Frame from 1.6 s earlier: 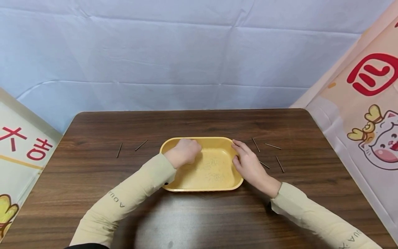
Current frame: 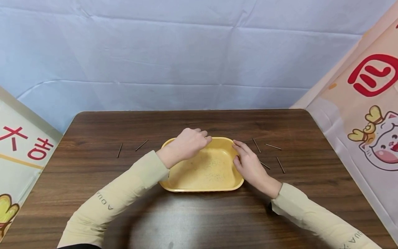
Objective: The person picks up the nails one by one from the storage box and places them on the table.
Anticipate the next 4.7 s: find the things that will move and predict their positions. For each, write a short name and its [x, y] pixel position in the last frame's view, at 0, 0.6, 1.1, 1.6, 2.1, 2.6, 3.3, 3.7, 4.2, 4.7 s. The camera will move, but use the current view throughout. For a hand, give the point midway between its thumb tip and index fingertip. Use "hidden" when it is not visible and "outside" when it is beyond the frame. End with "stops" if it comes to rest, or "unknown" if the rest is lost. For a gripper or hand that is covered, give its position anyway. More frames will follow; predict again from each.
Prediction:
left hand: [206, 141] [205, 136] [199, 133] [192, 131] [184, 128] [174, 130] [163, 135] [156, 138] [152, 142] [147, 148]

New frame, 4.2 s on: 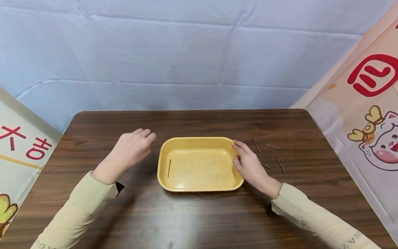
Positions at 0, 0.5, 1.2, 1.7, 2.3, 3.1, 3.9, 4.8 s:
left hand: [151, 142] [146, 148] [142, 154] [142, 157] [141, 159] [150, 150] [164, 143] [171, 146]
right hand: [238, 150] [238, 150] [238, 150] [238, 150] [238, 150] [238, 150] [238, 149] [234, 142]

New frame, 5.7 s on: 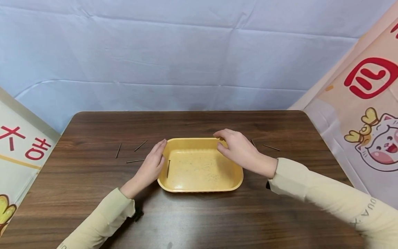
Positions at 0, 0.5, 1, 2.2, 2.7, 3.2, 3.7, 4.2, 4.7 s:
right hand: [220, 139] [212, 142] [202, 144] [188, 154] [183, 156] [179, 159] [177, 162] [176, 164] [171, 167]

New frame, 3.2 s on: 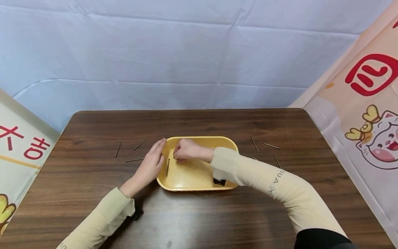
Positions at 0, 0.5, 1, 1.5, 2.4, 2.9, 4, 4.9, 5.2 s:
dark metal nail: [167, 167] [167, 167] [167, 167] [166, 169] [167, 168] [171, 164] [176, 154] [179, 156] [179, 157]
right hand: [179, 158] [177, 161] [176, 163] [170, 166] [172, 164] [175, 160] [183, 157] [188, 156] [188, 157]

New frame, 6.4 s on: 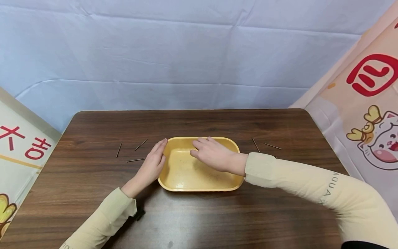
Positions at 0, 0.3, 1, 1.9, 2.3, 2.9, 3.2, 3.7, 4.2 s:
dark metal nail: hidden hidden [208, 154] [226, 143] hidden hidden hidden hidden hidden
right hand: [203, 154] [208, 153] [219, 153] [236, 143] [243, 137] [254, 127] [257, 126] [260, 126] [262, 127]

